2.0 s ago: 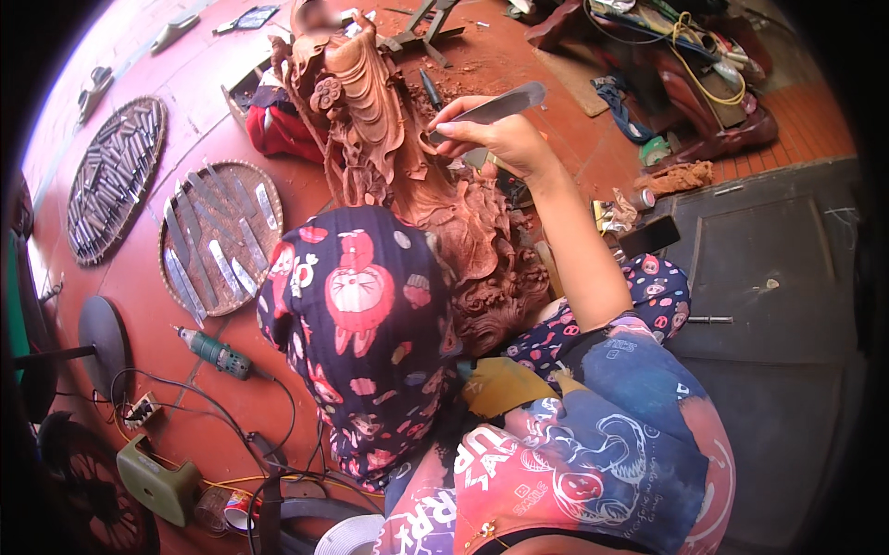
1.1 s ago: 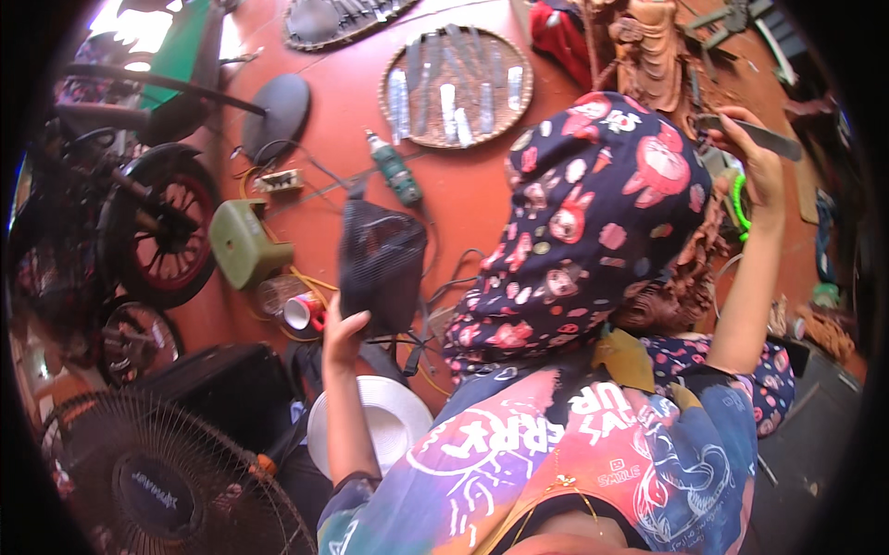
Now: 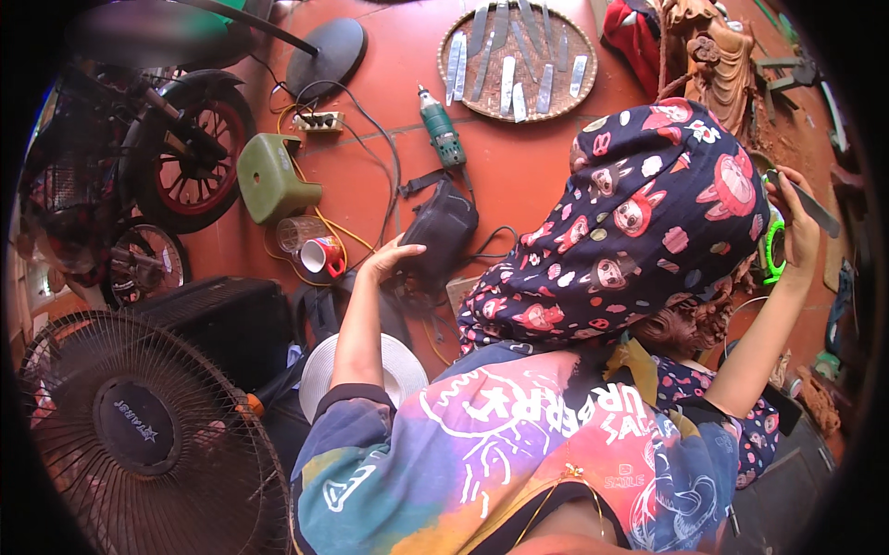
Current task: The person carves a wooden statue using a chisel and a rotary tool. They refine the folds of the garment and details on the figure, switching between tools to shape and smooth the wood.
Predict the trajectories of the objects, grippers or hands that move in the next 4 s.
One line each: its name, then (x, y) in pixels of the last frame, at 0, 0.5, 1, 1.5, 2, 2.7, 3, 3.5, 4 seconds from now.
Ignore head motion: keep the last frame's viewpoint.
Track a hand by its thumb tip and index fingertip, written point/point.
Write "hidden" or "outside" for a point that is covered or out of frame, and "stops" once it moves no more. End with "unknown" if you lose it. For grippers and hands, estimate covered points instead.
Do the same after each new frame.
flat steel carving chisel: (808, 205) (809, 206) (820, 172) (768, 163) (765, 150) (759, 150) (759, 147) (758, 149) (764, 153)
left hand: (423, 249)/(424, 234) (421, 249)/(416, 241) (500, 76)/(518, 38) (765, 255)/(796, 232) (771, 234)/(799, 201) (774, 219)/(794, 182) (774, 217)/(794, 175) (776, 210)/(793, 166) unknown
right hand: (783, 176)/(778, 165) (783, 178)/(779, 166) (796, 148)/(791, 139) (738, 141)/(738, 147) (728, 133)/(732, 141) (723, 138)/(728, 143) (722, 141)/(728, 137) (729, 138)/(730, 138) (731, 137)/(731, 138)

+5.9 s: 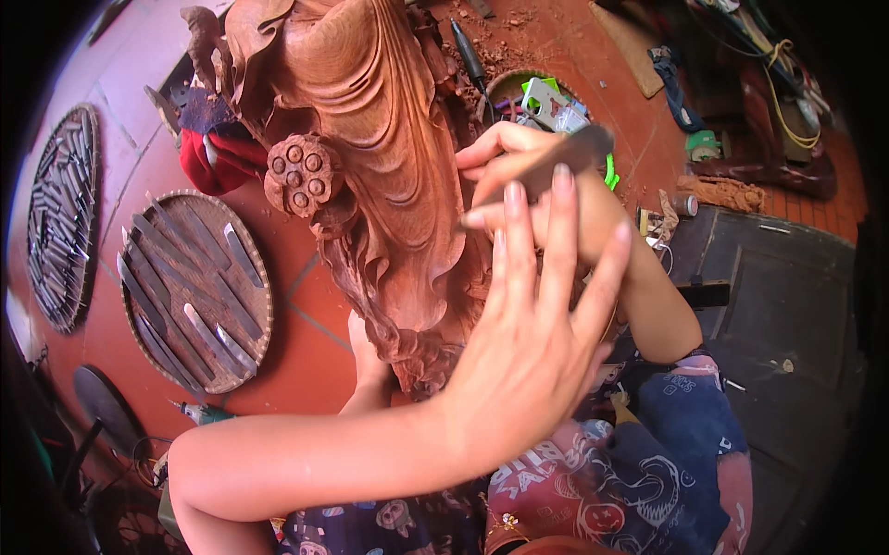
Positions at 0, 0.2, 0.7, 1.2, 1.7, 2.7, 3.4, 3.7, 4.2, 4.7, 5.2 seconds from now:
flat steel carving chisel: (539, 178) (529, 181) (539, 167) (535, 148) (533, 149) (586, 159) (533, 176) (541, 175) (569, 151) (552, 129) (537, 161)
left hand: (604, 336)/(619, 215) (602, 342)/(614, 211) (610, 327)/(611, 190) (610, 324)/(611, 190) (602, 333)/(614, 187) (601, 369)/(644, 291) (592, 307)/(624, 206) (595, 307)/(626, 194) (601, 304)/(629, 186) unknown
right hand: (473, 221)/(475, 203) (463, 216)/(472, 199) (470, 195)/(472, 171) (464, 195)/(477, 184) (462, 198)/(475, 178) (505, 174)/(513, 166) (464, 208)/(473, 185) (468, 199)/(479, 182) (471, 200)/(478, 178) (473, 189)/(483, 165) (472, 197)/(477, 174)

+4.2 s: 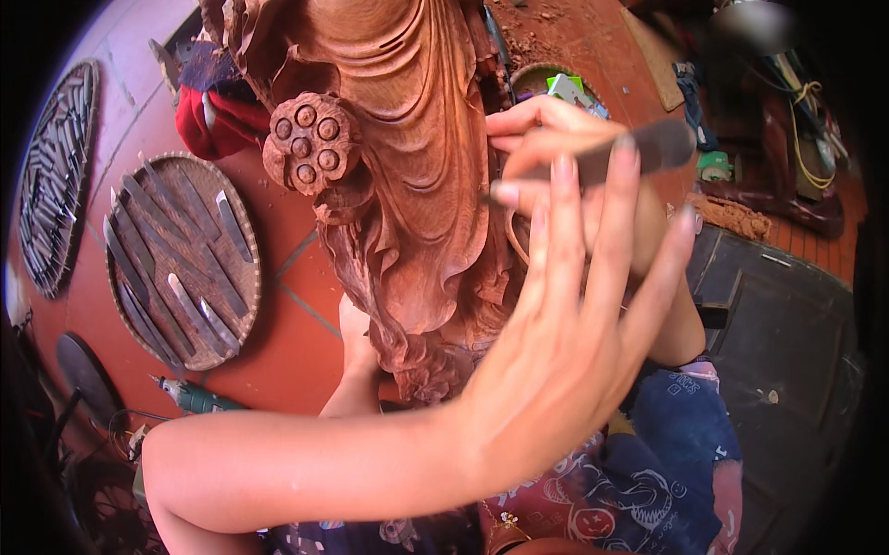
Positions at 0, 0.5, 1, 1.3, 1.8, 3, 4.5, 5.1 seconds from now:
flat steel carving chisel: (592, 164) (576, 138) (557, 170) (558, 173) (575, 155) (569, 172) (566, 155) (566, 141)
right hand: (479, 205)/(488, 181) (485, 195)/(496, 168) (483, 203)/(488, 177) (484, 205)/(484, 184) (480, 193)/(485, 170) (475, 190)/(485, 167) (482, 176)/(487, 155) (480, 171)/(480, 150)

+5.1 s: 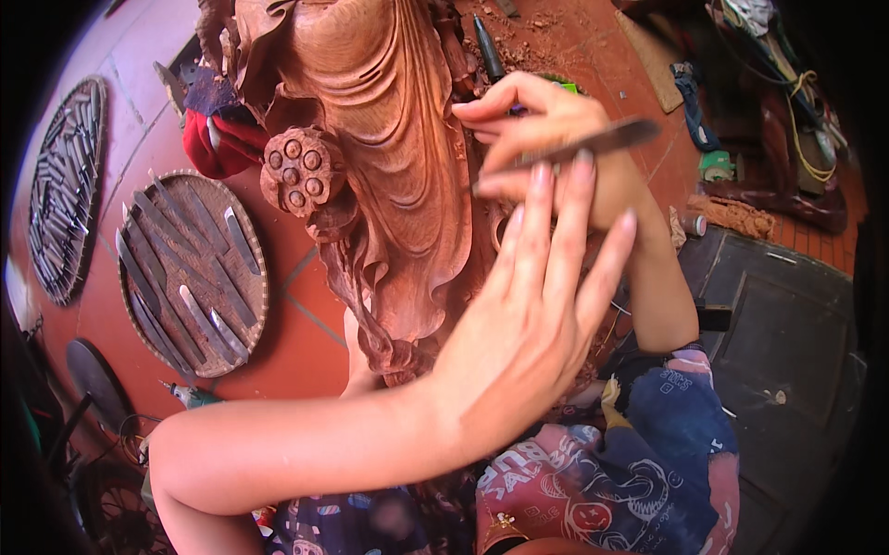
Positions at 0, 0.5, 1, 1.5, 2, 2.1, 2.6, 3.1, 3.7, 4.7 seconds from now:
flat steel carving chisel: (568, 154) (583, 123) (564, 164) (554, 120) (567, 142) (555, 122) (565, 122) (561, 124) (554, 81) (569, 118)
left hand: (578, 306)/(615, 207) (590, 304)/(635, 209) (572, 318)/(614, 222) (581, 286)/(614, 175) (584, 290)/(624, 176) (583, 278)/(623, 166) (596, 291)/(627, 175) (595, 292)/(625, 174) (597, 260)/(623, 141) (583, 271)/(614, 170)
right hand: (484, 183)/(484, 163) (484, 140)/(486, 120) (483, 177)/(482, 153) (469, 156)/(481, 143) (474, 155)/(481, 128) (470, 148)/(474, 122) (473, 161)/(482, 125) (478, 159)/(492, 135) (481, 133)/(483, 113) (485, 159)/(487, 128)

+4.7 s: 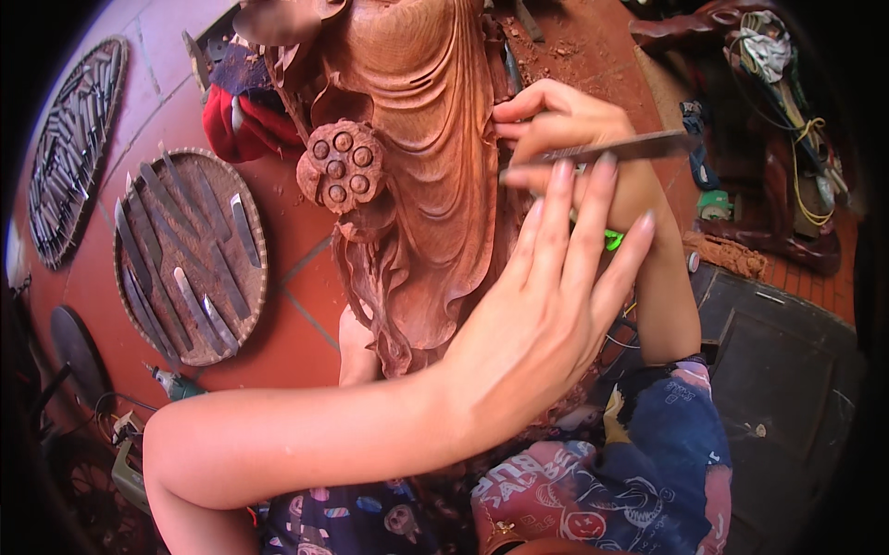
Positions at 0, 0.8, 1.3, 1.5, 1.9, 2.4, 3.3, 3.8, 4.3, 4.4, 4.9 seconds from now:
flat steel carving chisel: (599, 153) (594, 125) (633, 151) (631, 168) (611, 172) (581, 188) (557, 210) (557, 200) (558, 215) (555, 203) (552, 214)
left hand: (594, 297)/(635, 206) (582, 281)/(626, 197) (550, 370)/(610, 306) (436, 420)/(474, 389) (441, 268)/(482, 151) (432, 331)/(464, 281) (438, 322)/(468, 287) (440, 324)/(465, 288) stops
right hand: (514, 180)/(520, 151) (502, 154)/(510, 126) (538, 151)/(544, 134) (546, 164)/(555, 143) (557, 144)/(553, 137) (511, 163)/(521, 139) (495, 174)/(503, 165) (493, 170)/(506, 162) (489, 183)/(497, 172) (488, 178)/(495, 165) (486, 189)/(491, 173)

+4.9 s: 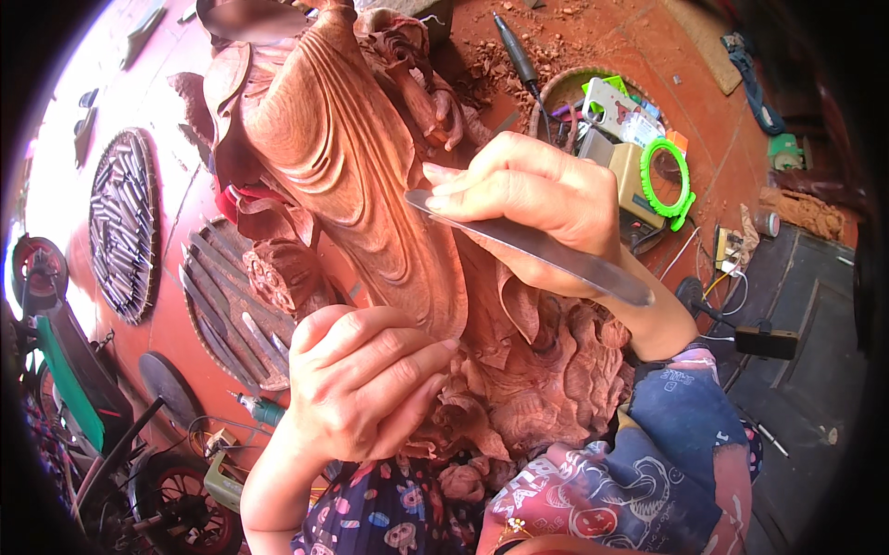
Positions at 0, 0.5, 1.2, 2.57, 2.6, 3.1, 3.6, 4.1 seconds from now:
flat steel carving chisel: (532, 244) (539, 231) (540, 260) (557, 293) (554, 295) (519, 274) (543, 245) (557, 247)
left hand: (429, 375)/(444, 344) (427, 374)/(444, 345) (432, 378)/(452, 345) (582, 363)/(590, 309) (571, 340)/(590, 309) (489, 245)/(547, 230) (495, 215)/(553, 259) (506, 227)/(571, 233)
right hand: (451, 232)/(442, 220) (453, 212)/(455, 206) (467, 218)/(465, 217) (533, 264)/(512, 241) (531, 270)/(506, 242) (498, 268)/(479, 226) (513, 241)/(482, 209) (523, 224)/(490, 198)

